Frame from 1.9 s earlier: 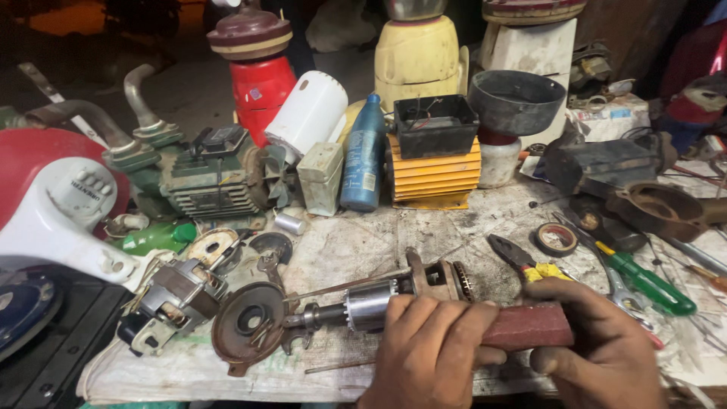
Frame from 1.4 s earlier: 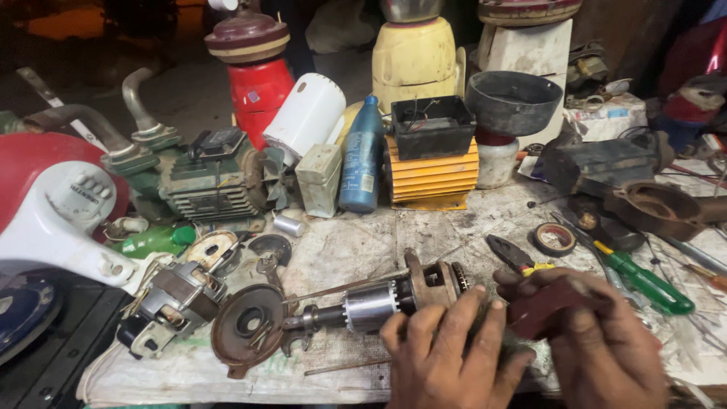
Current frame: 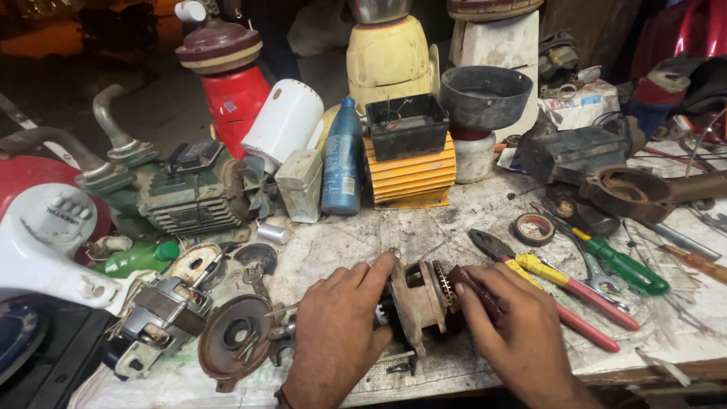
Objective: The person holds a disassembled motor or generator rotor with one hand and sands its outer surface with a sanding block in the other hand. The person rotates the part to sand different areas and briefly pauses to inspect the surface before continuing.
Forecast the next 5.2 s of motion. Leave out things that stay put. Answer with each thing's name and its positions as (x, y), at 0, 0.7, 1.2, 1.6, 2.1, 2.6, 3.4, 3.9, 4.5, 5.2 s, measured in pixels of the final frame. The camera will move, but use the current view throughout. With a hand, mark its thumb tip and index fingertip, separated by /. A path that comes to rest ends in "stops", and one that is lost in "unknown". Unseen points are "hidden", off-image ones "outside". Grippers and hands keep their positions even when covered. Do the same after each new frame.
metal motor rotor assembly with rusty housing: (400, 304) (406, 305) stops
reddish-brown sanding block: (479, 295) (467, 300) (482, 302) (467, 297) (468, 291) (464, 293) (459, 279) (460, 282) (467, 295) (452, 271)
left hand: (383, 334)/(387, 250) (391, 332)/(395, 251) (393, 329)/(397, 254) (395, 325)/(401, 253) (393, 321)/(406, 250) (396, 322)/(407, 251) (399, 331)/(408, 252) (397, 326)/(407, 253) (402, 328)/(410, 254) (400, 327)/(403, 254)
right hand: (467, 296)/(468, 280) (468, 324)/(463, 281) (470, 314)/(475, 282) (481, 289)/(475, 267) (474, 278)/(470, 258) (467, 276)/(467, 261) (461, 261)/(461, 244) (461, 266)/(459, 253) (466, 274)/(465, 257) (450, 249)/(445, 238)

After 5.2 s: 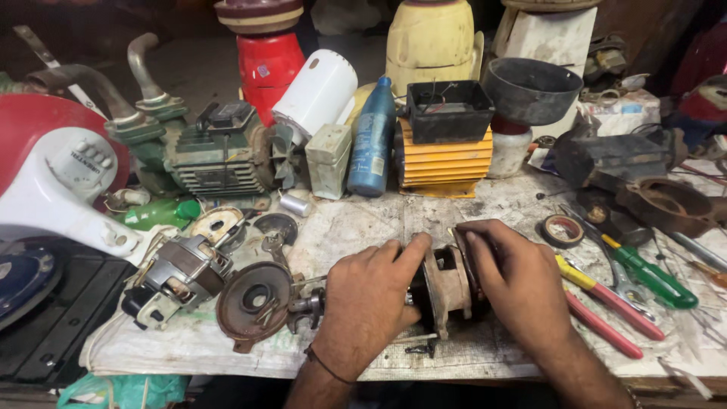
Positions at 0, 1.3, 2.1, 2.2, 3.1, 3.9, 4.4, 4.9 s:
reddish-brown sanding block: (469, 264) (479, 277) (488, 287) (479, 264) (536, 268) (477, 279) (472, 273) (475, 285)
left hand: (410, 312)/(423, 241) (410, 318)/(399, 280) (413, 319)/(411, 267) (415, 322)/(411, 269) (404, 316)/(401, 263) (419, 319)/(390, 257) (393, 303)/(391, 274) (399, 315)/(390, 279)
right hand: (471, 241)/(466, 230) (478, 254)/(481, 241) (493, 264)/(494, 250) (480, 248)/(478, 232) (547, 255)/(535, 239) (478, 261)/(478, 250) (476, 254)/(475, 245) (474, 266)/(466, 258)

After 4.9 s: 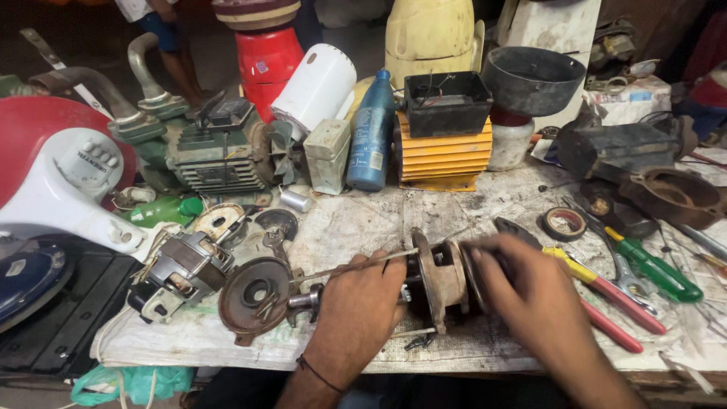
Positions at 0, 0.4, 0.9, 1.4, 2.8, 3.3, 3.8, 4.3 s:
metal motor rotor assembly with rusty housing: (421, 283) (422, 286) (420, 284) (405, 287) (409, 286) (412, 286) (416, 287) (419, 285)
reddish-brown sanding block: (476, 278) (476, 282) (479, 275) (509, 264) (482, 280) (481, 280) (484, 276) (486, 269)
left hand: (400, 308)/(391, 273) (402, 310)/(395, 270) (399, 302)/(397, 265) (378, 300)/(382, 265) (386, 297)/(385, 281) (386, 297)/(386, 278) (390, 296)/(390, 274) (387, 283)/(395, 261)
right hand: (475, 259)/(468, 252) (478, 261)/(470, 253) (475, 246)/(477, 235) (509, 288)/(505, 286) (483, 299)/(474, 257) (492, 296)/(481, 271) (479, 297)/(480, 255) (489, 290)/(489, 278)

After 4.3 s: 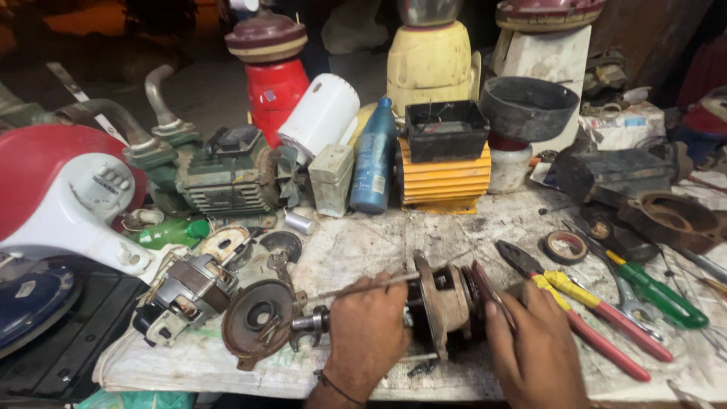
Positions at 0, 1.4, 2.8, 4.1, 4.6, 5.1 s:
left hand: (390, 305)/(398, 283) (402, 323)/(398, 305) (404, 319)/(402, 302) (406, 314)/(407, 292) (407, 319)/(406, 298) (414, 329)/(403, 283)
right hand: (493, 313)/(492, 301) (486, 300)/(486, 281) (487, 302)/(486, 272) (494, 297)/(489, 278) (493, 304)/(493, 288) (493, 309)/(491, 278)

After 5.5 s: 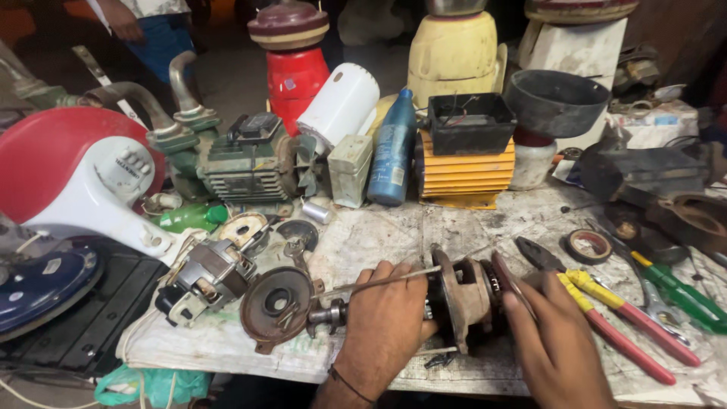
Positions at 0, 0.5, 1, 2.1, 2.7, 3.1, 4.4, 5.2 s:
reddish-brown sanding block: (509, 284) (510, 290) (504, 276) (521, 304) (514, 286) (511, 284) (508, 287) (517, 288)
left hand: (434, 328)/(419, 285) (423, 325)/(419, 266) (422, 324)/(419, 269) (429, 325)/(424, 270) (431, 325)/(423, 270) (426, 319)/(423, 272) (423, 320)/(419, 271) (432, 331)/(414, 289)
right hand: (509, 298)/(501, 274) (513, 303)/(506, 281) (507, 291)/(503, 284) (520, 320)/(514, 289) (515, 302)/(507, 281) (511, 300)/(504, 275) (509, 310)/(499, 285) (522, 314)/(511, 298)

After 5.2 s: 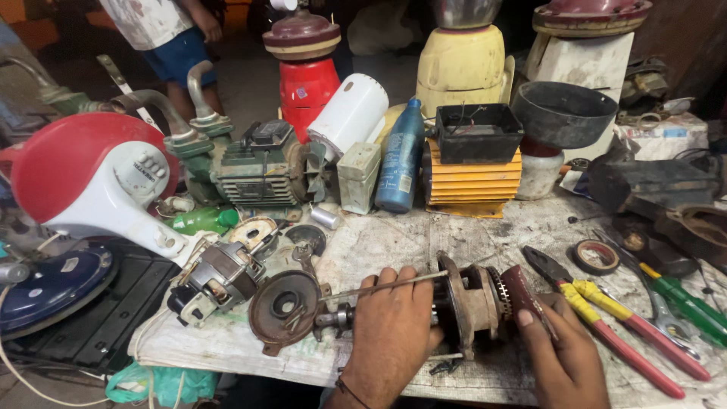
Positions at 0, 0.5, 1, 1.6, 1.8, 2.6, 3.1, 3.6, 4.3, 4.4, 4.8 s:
reddish-brown sanding block: (524, 298) (521, 311) (518, 300) (512, 297) (513, 296) (517, 295) (501, 280) (514, 324) (516, 316) (523, 329) (523, 319)
left hand: (437, 339)/(419, 296) (430, 336)/(420, 291) (428, 329)/(419, 299) (427, 324)/(422, 301) (428, 322)/(422, 301) (432, 325)/(426, 303) (423, 328)/(416, 305) (415, 324)/(411, 303) (423, 321)/(420, 297) (425, 326)/(421, 299) (424, 330)/(420, 306)
right hand: (528, 324)/(518, 308) (521, 328)/(517, 296) (522, 314)/(513, 297) (513, 318)/(509, 281) (513, 315)/(509, 278) (520, 316)/(515, 280) (503, 304)/(500, 276) (509, 333)/(502, 293) (515, 326)/(510, 285) (519, 332)/(512, 298) (517, 324)/(508, 292)

